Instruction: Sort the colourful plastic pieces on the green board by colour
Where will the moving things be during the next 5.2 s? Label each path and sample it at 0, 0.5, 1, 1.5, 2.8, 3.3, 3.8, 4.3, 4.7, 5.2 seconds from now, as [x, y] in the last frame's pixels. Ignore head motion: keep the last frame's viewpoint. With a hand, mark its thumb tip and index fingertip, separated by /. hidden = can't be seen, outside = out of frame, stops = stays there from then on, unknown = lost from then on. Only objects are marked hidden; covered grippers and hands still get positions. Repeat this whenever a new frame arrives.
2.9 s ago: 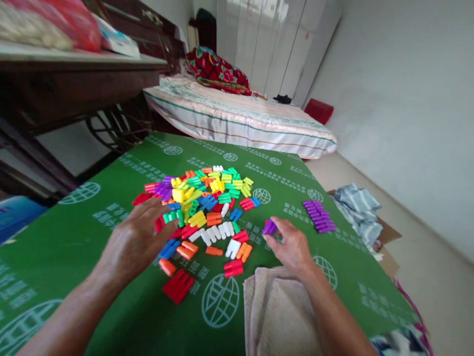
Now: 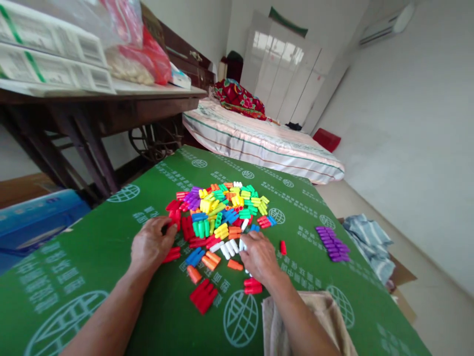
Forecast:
white three-prong block: [243, 244] [308, 249] [319, 259] [322, 259] stops
white two-prong block: [254, 266] [254, 266] [254, 266] [254, 266] [297, 259] [310, 262] [316, 262] stops
right hand: [246, 251]/[241, 243] [306, 250]/[309, 239] [318, 260]/[324, 253] [322, 262]/[324, 257] [299, 264]/[292, 259] [317, 270]/[308, 257] [321, 268]/[312, 257] [307, 265]/[300, 254] [248, 263]/[236, 261] [236, 258]/[230, 257]

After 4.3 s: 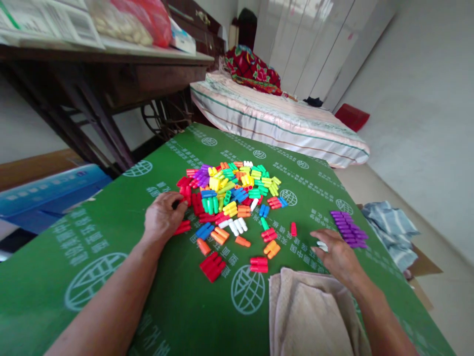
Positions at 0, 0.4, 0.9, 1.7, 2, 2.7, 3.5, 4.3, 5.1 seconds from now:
white three-prong block: [238, 226] [238, 226] [235, 228] [297, 238] [308, 244] [310, 246] [312, 243] hidden [310, 245]
right hand: [316, 246]/[309, 235] [254, 240]/[242, 237] [242, 234]/[236, 233] [297, 245]/[289, 234] [310, 251]/[303, 238] [314, 252]/[306, 237] [317, 252]/[302, 235] [286, 238]/[277, 233] [221, 233]/[221, 232]

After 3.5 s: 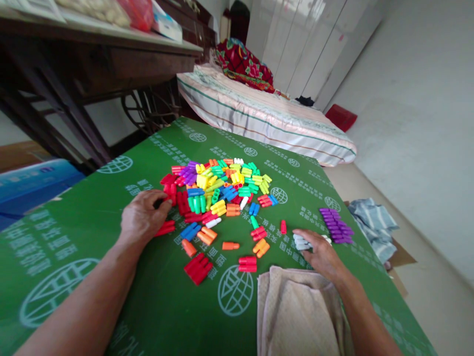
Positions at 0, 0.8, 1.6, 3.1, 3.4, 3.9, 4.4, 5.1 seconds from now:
white single peg block: [213, 222] [213, 222] [208, 231] [308, 231] [308, 233] [308, 235] [309, 235] hidden
right hand: [306, 250]/[292, 234] [275, 238]/[267, 232] [207, 235]/[208, 233] [306, 226]/[308, 234] [302, 225]/[310, 236] [300, 224]/[312, 235] [294, 212]/[300, 221] [256, 184]/[255, 185]

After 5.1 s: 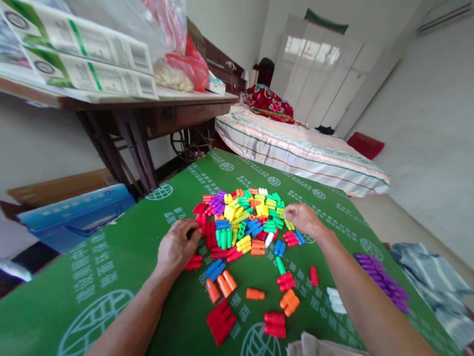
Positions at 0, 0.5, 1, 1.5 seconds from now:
right hand: [285, 216]/[283, 217] [259, 190]/[259, 188] [255, 190]/[259, 188] [261, 186]/[262, 183]

